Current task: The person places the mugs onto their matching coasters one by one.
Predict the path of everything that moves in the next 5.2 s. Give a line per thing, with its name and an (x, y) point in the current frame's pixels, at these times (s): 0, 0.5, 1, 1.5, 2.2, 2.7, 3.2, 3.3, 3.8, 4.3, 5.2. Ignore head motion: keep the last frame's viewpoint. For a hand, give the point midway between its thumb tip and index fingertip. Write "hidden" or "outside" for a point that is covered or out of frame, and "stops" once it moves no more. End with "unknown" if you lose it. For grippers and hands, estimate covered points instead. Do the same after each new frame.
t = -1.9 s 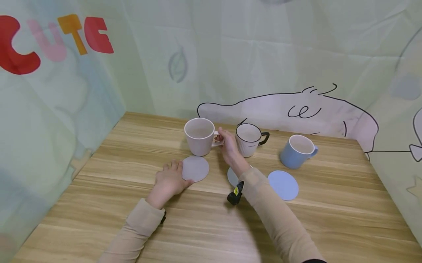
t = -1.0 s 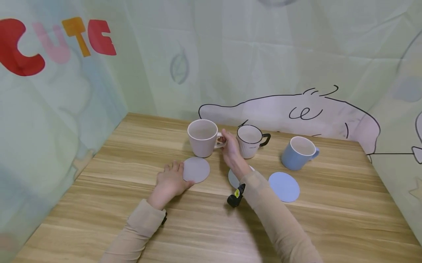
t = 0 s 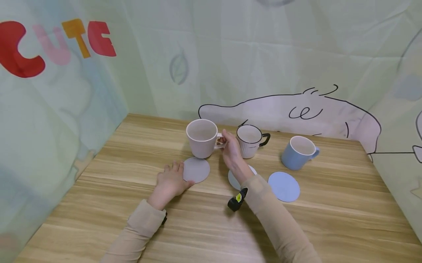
large pale pink mug: (202, 139) (200, 139) (199, 141) (197, 143) (195, 149) (193, 153) (194, 155) stops
right hand: (217, 134) (216, 134) (216, 135) (214, 137) (212, 142) (210, 145) (211, 147) (210, 147) (211, 149) (210, 150) (205, 151)

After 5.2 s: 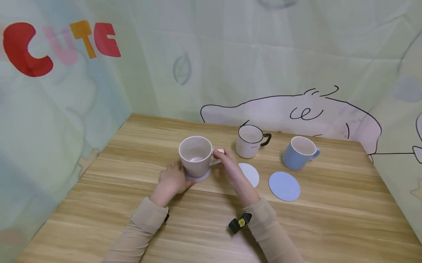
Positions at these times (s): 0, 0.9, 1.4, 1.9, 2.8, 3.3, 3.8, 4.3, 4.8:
left hand: (182, 171) (184, 177) (186, 178) (190, 180) (213, 174) (225, 172) (230, 170) stops
right hand: (207, 150) (216, 151) (226, 152) (234, 154) (249, 150) (250, 150) (252, 150) stops

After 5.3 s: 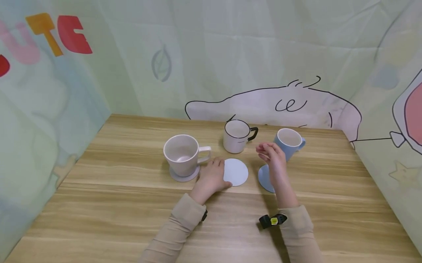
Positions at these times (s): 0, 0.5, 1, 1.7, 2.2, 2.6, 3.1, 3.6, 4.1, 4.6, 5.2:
right hand: (254, 145) (261, 143) (255, 137) (250, 129) (246, 124) (242, 126) (241, 126) (241, 127) stops

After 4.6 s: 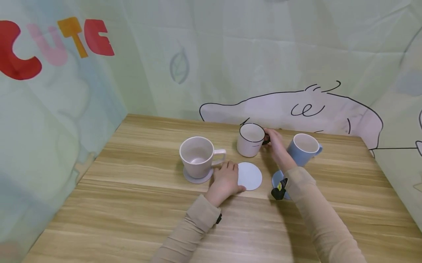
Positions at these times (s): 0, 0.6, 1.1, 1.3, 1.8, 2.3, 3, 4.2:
white mug with black rim and handle: (251, 140) (251, 140) (251, 141) (251, 141) (253, 140) (253, 141) (254, 142) (254, 154)
right hand: (256, 131) (257, 132) (260, 133) (261, 134) (263, 135) (264, 135) (266, 135) (266, 143)

